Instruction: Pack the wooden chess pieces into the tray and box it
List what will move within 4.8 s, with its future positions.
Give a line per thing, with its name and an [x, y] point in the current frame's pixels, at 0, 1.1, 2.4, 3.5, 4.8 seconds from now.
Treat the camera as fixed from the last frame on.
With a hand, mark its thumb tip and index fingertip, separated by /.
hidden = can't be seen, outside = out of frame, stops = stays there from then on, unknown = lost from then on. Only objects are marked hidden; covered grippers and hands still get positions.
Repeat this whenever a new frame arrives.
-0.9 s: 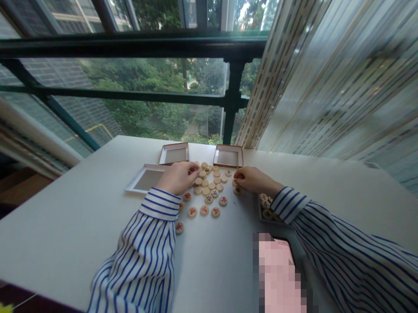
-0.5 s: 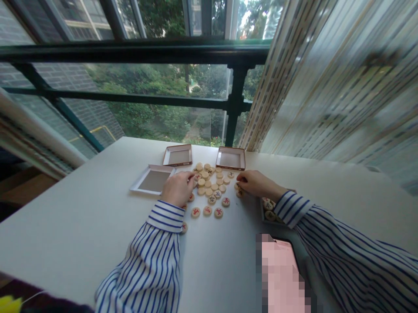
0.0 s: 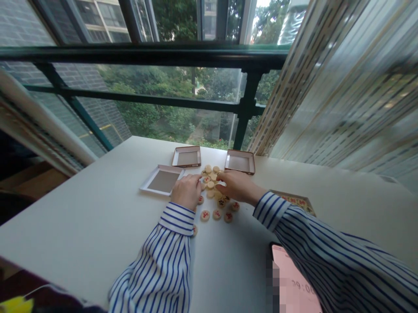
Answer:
round wooden chess piece with black character: [219, 182] [211, 177] [208, 192] [206, 201] hidden
left hand: [199, 182]/[202, 178] [199, 178]/[202, 174] [210, 197]/[209, 190] [212, 204]/[207, 200] [216, 197]/[210, 192]
right hand: [218, 186]/[218, 182] [211, 177]/[213, 182] [223, 180]/[224, 186] [235, 195]/[230, 191] [233, 191]/[231, 191]

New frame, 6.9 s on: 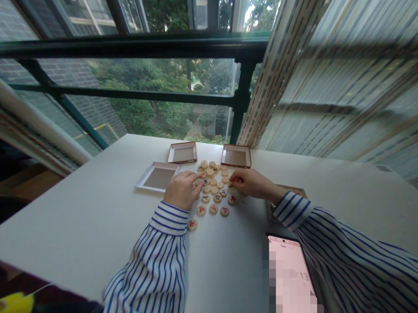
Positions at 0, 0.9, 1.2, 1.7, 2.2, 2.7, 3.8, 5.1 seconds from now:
round wooden chess piece with red character: [199, 182] hidden hidden hidden hidden [196, 195] stops
round wooden chess piece with red character: hidden hidden hidden hidden hidden hidden [197, 174] [192, 185]
left hand: [202, 182]/[203, 176] [201, 184]/[200, 182] [200, 183]/[200, 181] [200, 180]/[200, 179] [201, 179]/[201, 178] [201, 173]/[199, 171] [195, 171]/[197, 173] [180, 168]/[182, 170]
right hand: [234, 183]/[232, 184] [234, 185]/[229, 185] [234, 186]/[229, 185] [233, 185]/[232, 188] [233, 185]/[233, 186] [231, 180]/[230, 179] [199, 179]/[199, 175] [196, 181]/[199, 183]

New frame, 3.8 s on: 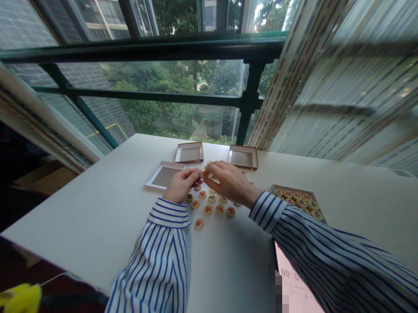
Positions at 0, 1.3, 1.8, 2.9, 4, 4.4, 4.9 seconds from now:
round wooden chess piece with red character: [204, 174] [198, 185] [201, 180] [201, 180] hidden hidden hidden
left hand: [202, 172]/[204, 173] [186, 168]/[189, 169] [191, 169]/[192, 170] [200, 171]/[202, 168] [211, 186]/[211, 181] [211, 190]/[208, 187] [211, 190]/[207, 189]
right hand: [206, 179]/[205, 176] [202, 181]/[205, 183] [215, 187]/[215, 186] [214, 177]/[212, 179] [224, 169]/[224, 171] [221, 174]/[220, 172] [217, 176]/[217, 175]

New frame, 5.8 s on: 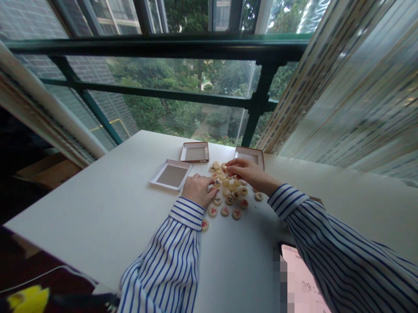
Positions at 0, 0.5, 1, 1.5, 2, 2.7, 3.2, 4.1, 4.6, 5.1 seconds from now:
round wooden chess piece with black character: [224, 167] [216, 183] stops
round wooden chess piece with red character: hidden hidden [247, 186] [254, 199] [252, 202] stops
left hand: [217, 188]/[214, 184] [217, 187]/[215, 183] [218, 187]/[215, 183] [218, 186]/[215, 184] [218, 185]/[215, 183] [211, 181]/[213, 179] [212, 182]/[214, 180] [225, 185]/[223, 176] stops
right hand: [226, 169]/[225, 169] [236, 171]/[229, 166] [248, 190]/[245, 187] [256, 202]/[254, 202] [256, 205]/[255, 204] [227, 184]/[229, 180] [226, 182]/[228, 182] [227, 177]/[225, 180] stops

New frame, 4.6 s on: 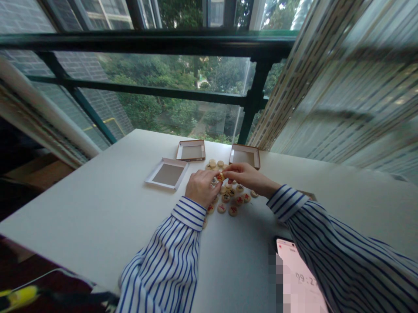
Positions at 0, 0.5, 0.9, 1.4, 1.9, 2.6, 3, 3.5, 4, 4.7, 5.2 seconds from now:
round wooden chess piece with red character: [221, 176] [220, 175] [207, 175] [205, 179] hidden hidden hidden hidden hidden hidden hidden
round wooden chess piece with red character: hidden hidden hidden [222, 177] [220, 177] [221, 179] [221, 186] hidden hidden [221, 181] [221, 181]
round wooden chess piece with black character: hidden hidden hidden hidden hidden hidden hidden hidden hidden [233, 177] [221, 172]
left hand: [220, 181]/[220, 174] [219, 181]/[221, 173] [208, 174]/[207, 167] [209, 177]/[209, 170] [211, 178]/[211, 174] [216, 184]/[218, 178] [222, 191]/[225, 185] [222, 192]/[225, 188] [223, 194]/[224, 188] [222, 180]/[221, 175] [217, 171]/[216, 170]
right hand: [223, 174]/[222, 177] [223, 175]/[220, 176] [228, 175]/[225, 177] [225, 177]/[221, 177] [224, 179]/[220, 178] [227, 177]/[224, 177] [232, 175]/[229, 176] [234, 177]/[230, 177] [235, 178]/[230, 178] [235, 175]/[230, 176] [233, 175]/[227, 173]

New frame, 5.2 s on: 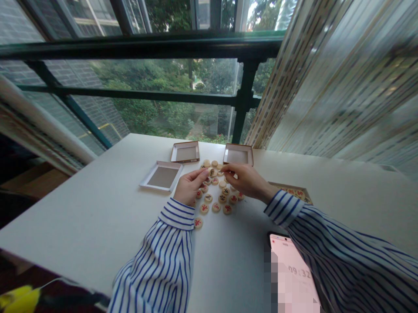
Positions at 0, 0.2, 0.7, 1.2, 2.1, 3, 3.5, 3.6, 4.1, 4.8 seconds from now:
round wooden chess piece with black character: [213, 172] [213, 172] [212, 174] [218, 176] [215, 188] [215, 190] [215, 190] [215, 190] hidden hidden
left hand: [209, 172]/[210, 170] [209, 171]/[210, 172] [210, 171]/[211, 176] [202, 167]/[204, 169] [202, 168]/[203, 169] [205, 171]/[207, 171] [208, 172]/[209, 172] [210, 172]/[210, 172] [221, 181]/[218, 171] [221, 183]/[219, 175]
right hand: [226, 174]/[220, 173] [224, 175]/[219, 171] [214, 179]/[212, 171] [219, 180]/[216, 173] [217, 191]/[217, 187] [222, 184]/[224, 184] [221, 176]/[221, 180] [223, 174]/[222, 179] [224, 173]/[223, 178] [221, 176]/[218, 176]

